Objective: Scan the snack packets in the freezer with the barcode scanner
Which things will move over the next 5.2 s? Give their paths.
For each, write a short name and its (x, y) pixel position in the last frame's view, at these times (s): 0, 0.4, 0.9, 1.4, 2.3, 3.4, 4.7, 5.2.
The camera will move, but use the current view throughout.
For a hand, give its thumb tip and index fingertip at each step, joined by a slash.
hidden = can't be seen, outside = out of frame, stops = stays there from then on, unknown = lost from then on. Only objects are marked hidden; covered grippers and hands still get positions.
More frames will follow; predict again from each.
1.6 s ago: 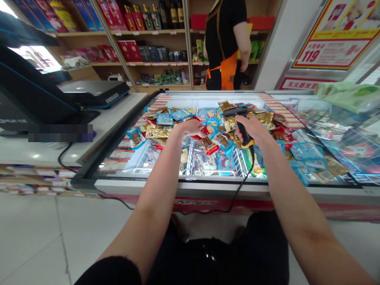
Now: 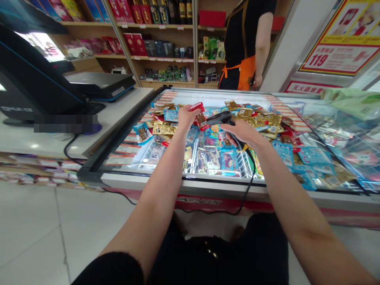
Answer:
black and yellow barcode scanner: (227, 127) (224, 125) (219, 121) (225, 122) (252, 123) (227, 122) (228, 123) (235, 121)
red snack packet: (200, 116) (199, 117) (172, 111) (169, 121) hidden hidden hidden hidden
pale blue snack packet: hidden hidden hidden hidden (225, 129) (199, 121) (194, 112) hidden
left hand: (199, 111)/(197, 111) (198, 111)/(197, 111) (169, 103)/(166, 101) (169, 113)/(160, 107) (229, 138)/(221, 126) (202, 122)/(201, 122) (191, 109)/(190, 106) (176, 111)/(171, 103)
right hand: (221, 127)/(228, 136) (217, 126)/(226, 137) (213, 122)/(222, 131) (220, 122)/(226, 128) (245, 121)/(250, 129) (221, 123)/(227, 131) (223, 123)/(228, 131) (229, 120)/(235, 127)

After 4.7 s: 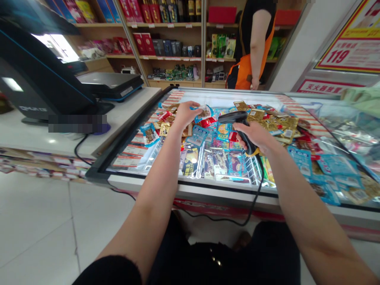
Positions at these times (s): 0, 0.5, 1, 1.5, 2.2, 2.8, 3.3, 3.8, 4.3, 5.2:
black and yellow barcode scanner: (239, 126) (247, 124) (260, 125) (256, 125) (239, 127) (236, 128) (235, 128) (238, 127) (252, 127) (258, 127)
blue snack packet: hidden hidden hidden (235, 136) (209, 128) (205, 126) (205, 126) (189, 129) hidden hidden
red snack packet: hidden hidden hidden (238, 145) (238, 145) (238, 145) (238, 145) (238, 145) (238, 145) (232, 137)
left hand: (199, 110)/(198, 107) (183, 112)/(178, 103) (238, 127)/(235, 125) (229, 144)/(232, 136) (206, 127)/(206, 122) (199, 125)/(200, 121) (200, 125)/(199, 121) (186, 127)/(183, 121) (211, 129)/(205, 123) (225, 143)/(226, 133)
right hand: (233, 126)/(238, 135) (240, 123)/(246, 130) (252, 122)/(256, 129) (248, 124)/(254, 132) (234, 127)/(239, 134) (229, 128)/(237, 140) (228, 128)/(236, 141) (231, 126)/(238, 136) (244, 125)/(251, 134) (250, 125)/(256, 132)

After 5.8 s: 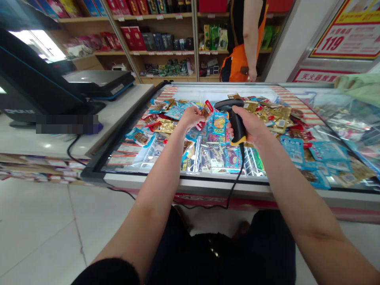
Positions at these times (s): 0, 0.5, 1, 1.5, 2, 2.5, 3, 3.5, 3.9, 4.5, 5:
black and yellow barcode scanner: (235, 117) (234, 117) (236, 118) (253, 120) (279, 121) (284, 121) (258, 117) (227, 121) stops
red snack packet: (205, 110) (205, 112) (205, 112) (173, 136) (163, 150) stops
gold snack packet: hidden hidden hidden hidden (248, 122) (255, 120) (232, 122) (200, 121) stops
left hand: (205, 121)/(201, 116) (206, 124)/(200, 119) (207, 123)/(200, 119) (176, 127)/(170, 122) (210, 118)/(206, 112) (246, 127)/(243, 120) (222, 126)/(222, 122) (198, 119)/(199, 117) stops
right hand: (232, 107)/(231, 118) (233, 106)/(229, 116) (234, 107)/(230, 117) (251, 108)/(249, 121) (277, 111)/(273, 122) (280, 111)/(272, 120) (252, 108)/(250, 119) (218, 120)/(226, 132) (218, 122)/(226, 135) stops

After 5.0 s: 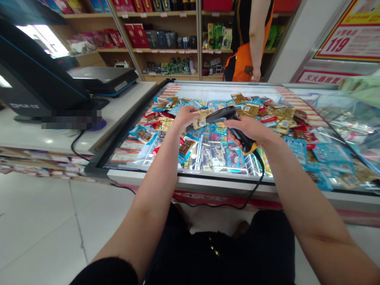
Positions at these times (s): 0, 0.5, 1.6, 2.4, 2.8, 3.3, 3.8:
black and yellow barcode scanner: (232, 122) (241, 120) (271, 118) (271, 116) (250, 117) (231, 118) (232, 119)
gold snack packet: (202, 119) (190, 117) (156, 143) stops
gold snack packet: hidden hidden (247, 115) (236, 117) (213, 118) (201, 121) (202, 121)
left hand: (200, 117)/(201, 115) (183, 110)/(183, 111) (230, 116)/(229, 114) (226, 119)/(228, 117) (205, 112)/(205, 113) (196, 113)/(196, 113) (195, 114)/(196, 113)
right hand: (223, 123)/(232, 134) (233, 119)/(239, 128) (261, 115)/(266, 121) (263, 112)/(265, 119) (242, 115)/(247, 121) (225, 117)/(231, 126) (226, 117)/(232, 128)

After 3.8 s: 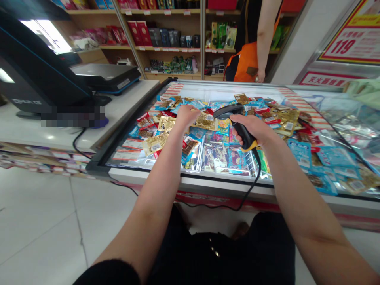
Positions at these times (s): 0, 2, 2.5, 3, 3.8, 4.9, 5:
black and yellow barcode scanner: (236, 120) (302, 116) (302, 116) (296, 114) (285, 122) (276, 112) (275, 113)
gold snack packet: (205, 121) (174, 133) stops
left hand: (198, 114)/(199, 113) (256, 96)/(249, 95) (267, 107)/(260, 105) (271, 113)/(257, 107) (265, 142)/(250, 119) (237, 111)/(236, 106) (232, 111)/(231, 106)
right hand: (230, 118)/(236, 129) (295, 109)/(295, 118) (295, 107)/(294, 116) (290, 107)/(288, 115) (279, 115)/(276, 123) (275, 101)/(271, 110) (274, 101)/(270, 110)

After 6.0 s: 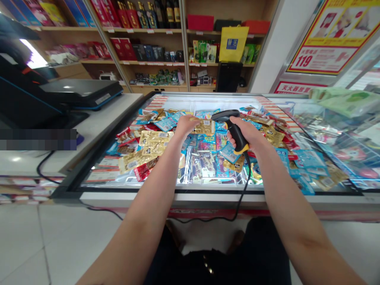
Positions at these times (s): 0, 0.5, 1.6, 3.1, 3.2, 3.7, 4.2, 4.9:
black and yellow barcode scanner: (233, 127) (234, 127) (232, 127) (262, 124) (262, 124) (260, 125) (257, 126) (231, 123)
gold snack packet: (202, 127) (202, 126) (186, 120) (166, 124) stops
blue snack packet: hidden hidden hidden hidden hidden (228, 127) (223, 125) (196, 124)
left hand: (199, 122)/(198, 121) (199, 121)/(198, 119) (180, 114)/(178, 112) unknown
right hand: (229, 118)/(228, 128) (230, 118)/(231, 129) (228, 119)/(228, 130) (259, 114)/(257, 124) (259, 114)/(256, 124) (258, 116)/(254, 124) (255, 117)/(252, 124) (226, 115)/(227, 125)

